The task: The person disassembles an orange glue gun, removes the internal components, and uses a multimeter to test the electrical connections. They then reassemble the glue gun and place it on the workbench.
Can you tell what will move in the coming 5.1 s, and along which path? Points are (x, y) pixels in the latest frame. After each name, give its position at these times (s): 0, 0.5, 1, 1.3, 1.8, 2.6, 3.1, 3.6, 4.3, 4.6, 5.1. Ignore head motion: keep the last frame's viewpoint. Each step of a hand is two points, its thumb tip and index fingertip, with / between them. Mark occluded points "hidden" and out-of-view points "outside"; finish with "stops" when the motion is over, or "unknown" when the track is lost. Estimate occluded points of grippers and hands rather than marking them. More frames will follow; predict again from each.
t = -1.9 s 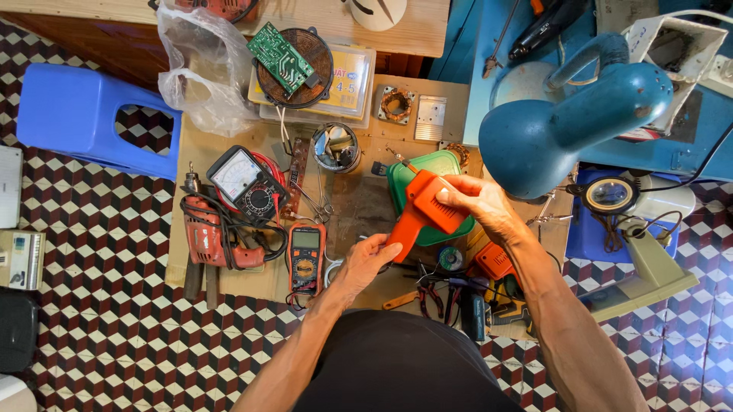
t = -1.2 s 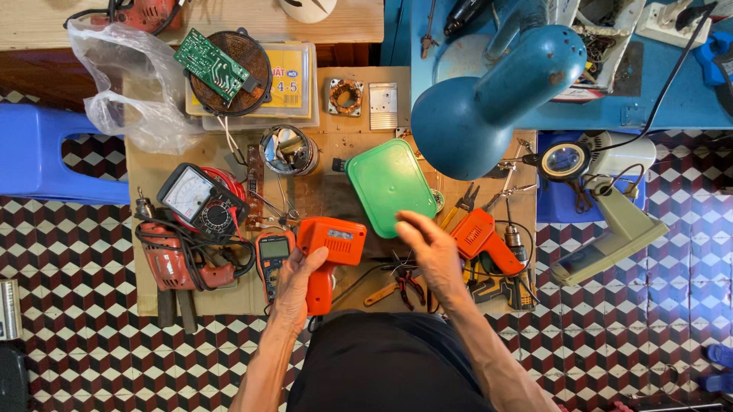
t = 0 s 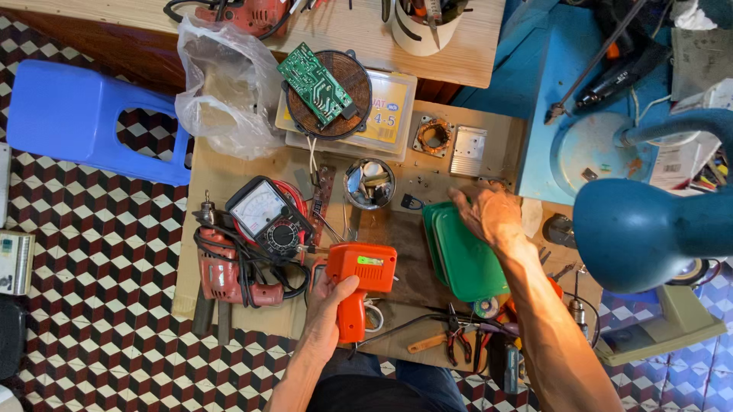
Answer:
orange soldering gun: (357, 277) (353, 267) (361, 264) (366, 268) (450, 285) (457, 297) (463, 300) (463, 300) (463, 300) (463, 300) (450, 297)
orange gun casing half: (361, 276) (356, 265) (364, 263) (370, 266) (455, 285) (461, 297) (467, 300) (467, 300) (467, 300) (467, 300) (454, 297)
green lidded plastic box: (467, 252) (470, 262) (460, 284) (449, 283) stops
left hand: (350, 280)/(350, 262) (346, 265)/(351, 254) (354, 261)/(361, 251) (358, 265)/(366, 255) (452, 287)/(446, 274) (462, 300)/(431, 294) (407, 278)/(397, 287) (437, 206)/(441, 206) (451, 222)/(450, 223) (470, 191)/(471, 191) (416, 299)/(408, 284)
right hand: (455, 191)/(471, 196) (460, 206)/(465, 194) (441, 227)/(456, 236) (457, 217)/(457, 229) (538, 292)/(532, 283) (462, 219)/(455, 218) (460, 221)/(457, 224) (466, 217)/(465, 208) (560, 331)/(558, 322) (561, 339)/(553, 324) (449, 323)/(451, 299)

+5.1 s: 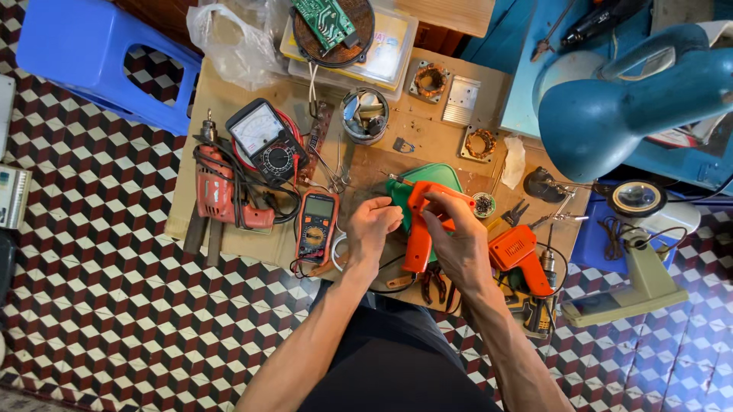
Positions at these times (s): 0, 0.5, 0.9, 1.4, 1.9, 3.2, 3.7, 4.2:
orange soldering gun: (428, 213) (416, 210) (419, 208) (436, 213) (442, 208) (457, 203) stops
orange gun casing half: (432, 212) (418, 209) (422, 207) (440, 212) (445, 207) (461, 203) stops
left hand: (397, 209)/(390, 200) (402, 209)/(399, 201) (400, 207)/(403, 200) (405, 208)/(407, 201) (409, 204)/(412, 197) (416, 196)/(417, 186) stops
right hand: (425, 216)/(429, 194) (399, 209)/(396, 190) (410, 220)/(414, 194) (404, 253)/(436, 252) (427, 235)/(417, 233) (447, 230)/(435, 227) stops

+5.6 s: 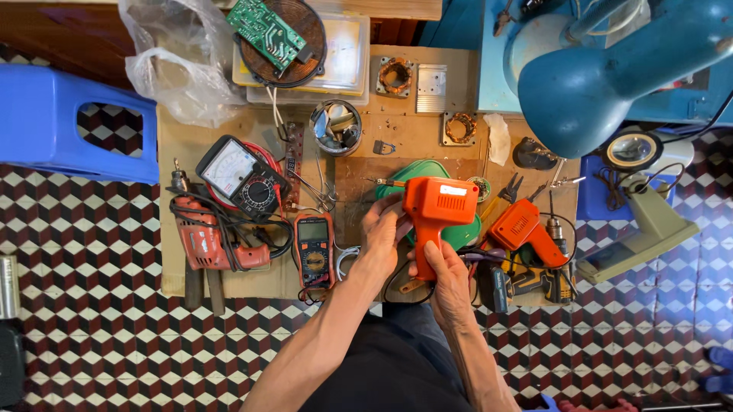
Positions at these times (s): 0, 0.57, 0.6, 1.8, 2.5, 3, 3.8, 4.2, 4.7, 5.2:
orange soldering gun: (435, 211) (468, 200) (471, 199) (470, 206) (448, 224) (453, 226) (427, 237) (446, 239) (439, 239) (455, 236)
orange gun casing half: (439, 209) (471, 200) (474, 199) (473, 205) (452, 223) (457, 226) (423, 239) (444, 240) (444, 239) (467, 234)
left hand: (405, 202)/(400, 195) (430, 188)/(428, 183) (433, 187)/(430, 182) (411, 210)/(405, 201) (409, 218)/(421, 209) (399, 217)/(415, 208) (408, 210)/(436, 196) (427, 208)/(458, 198) (411, 207)/(448, 211) (413, 207)/(436, 200)
right hand: (432, 246)/(420, 239) (464, 235)/(445, 231) (466, 234)/(447, 230) (467, 243)/(451, 240) (444, 266)/(429, 259) (441, 270)/(444, 257) (456, 273)/(474, 254) (469, 270)/(489, 260) (416, 279)/(471, 239) (449, 250)/(483, 234)

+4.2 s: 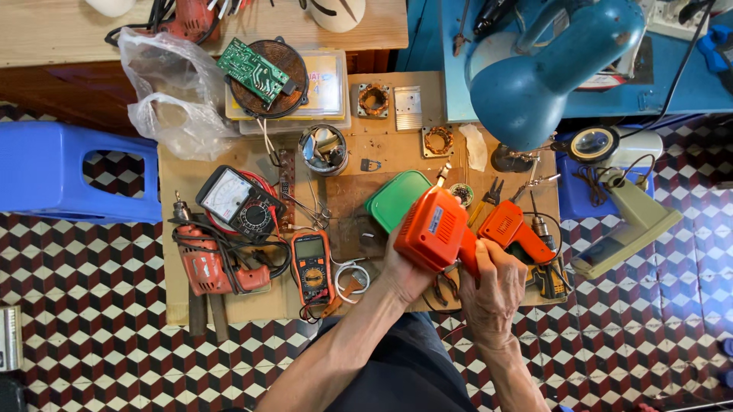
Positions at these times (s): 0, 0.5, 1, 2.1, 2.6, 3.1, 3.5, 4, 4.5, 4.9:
orange soldering gun: (438, 233) (430, 232) (444, 228) (459, 240) (455, 248) (449, 246) (406, 254) (366, 235) (353, 224) (403, 211)
orange gun casing half: (435, 235) (434, 232) (454, 225) (463, 240) (459, 249) (453, 246) (409, 253) (369, 235) (357, 223) (407, 210)
left hand: (416, 207)/(444, 194) (401, 207)/(436, 208) (402, 206)/(424, 199) (402, 214)/(403, 205) (458, 242)/(448, 224) (455, 232)/(449, 225) (409, 237)/(410, 237) (356, 220)/(362, 219) (341, 212)/(346, 207) (395, 199)/(397, 195)
right hand: (463, 262)/(479, 247) (410, 270)/(457, 226) (439, 240)/(470, 223) (497, 231)/(477, 221) (498, 248)/(470, 228) (494, 241)/(468, 226) (441, 246)/(429, 237) (429, 226)/(441, 219) (407, 213)/(410, 206) (441, 225)/(444, 221)

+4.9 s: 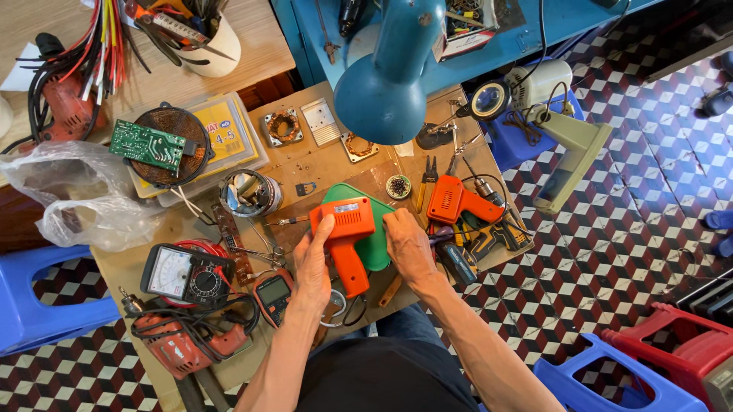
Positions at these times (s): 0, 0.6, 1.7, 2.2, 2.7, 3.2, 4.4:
orange soldering gun: (341, 229) (354, 229) (350, 244) (354, 242) (356, 246) (353, 251) (342, 264)
orange gun casing half: (345, 227) (357, 226) (352, 239) (356, 238) (358, 241) (355, 245) (369, 221)
left hand: (326, 222)/(333, 214) (347, 219)/(340, 218) (378, 268)/(338, 260) (348, 280)/(360, 271) (373, 299)/(367, 287) (386, 289)/(362, 296) (340, 319)/(321, 315)
right hand: (386, 228)/(386, 224) (393, 230)/(391, 222) (370, 251)/(351, 211) (371, 248)/(353, 210) (373, 250)/(357, 212) (370, 255)/(353, 216) (388, 232)/(381, 188)

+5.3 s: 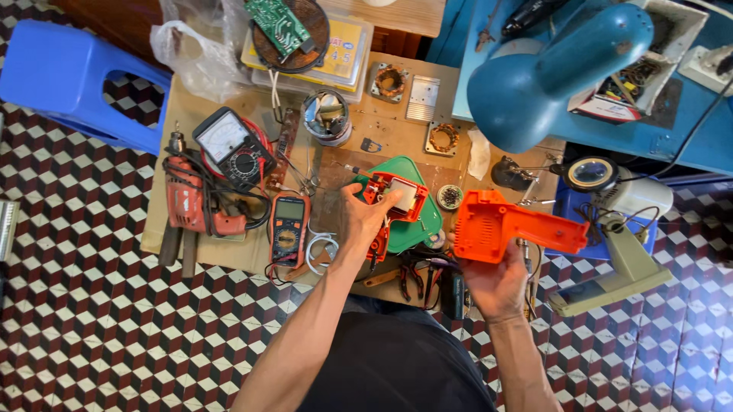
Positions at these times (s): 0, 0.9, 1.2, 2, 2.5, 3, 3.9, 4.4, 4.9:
orange gun casing half: (506, 228) (498, 234) (506, 239) (499, 235) (501, 236) (500, 236) (499, 237) (500, 241) (488, 243)
left hand: (398, 194)/(356, 188) (393, 192)/(357, 186) (348, 187)/(355, 188) (364, 216)/(365, 217) (367, 218)/(367, 220) (368, 217)/(366, 221) (365, 213)/(364, 221) (339, 201)/(340, 202) (470, 230)/(469, 224)
right hand: (514, 237)/(484, 219) (500, 242)/(471, 223) (508, 248)/(481, 228) (501, 246)/(476, 227) (504, 247)/(481, 228) (504, 246)/(481, 229) (503, 243)/(473, 226) (510, 252)/(487, 236) (496, 259)/(531, 239)

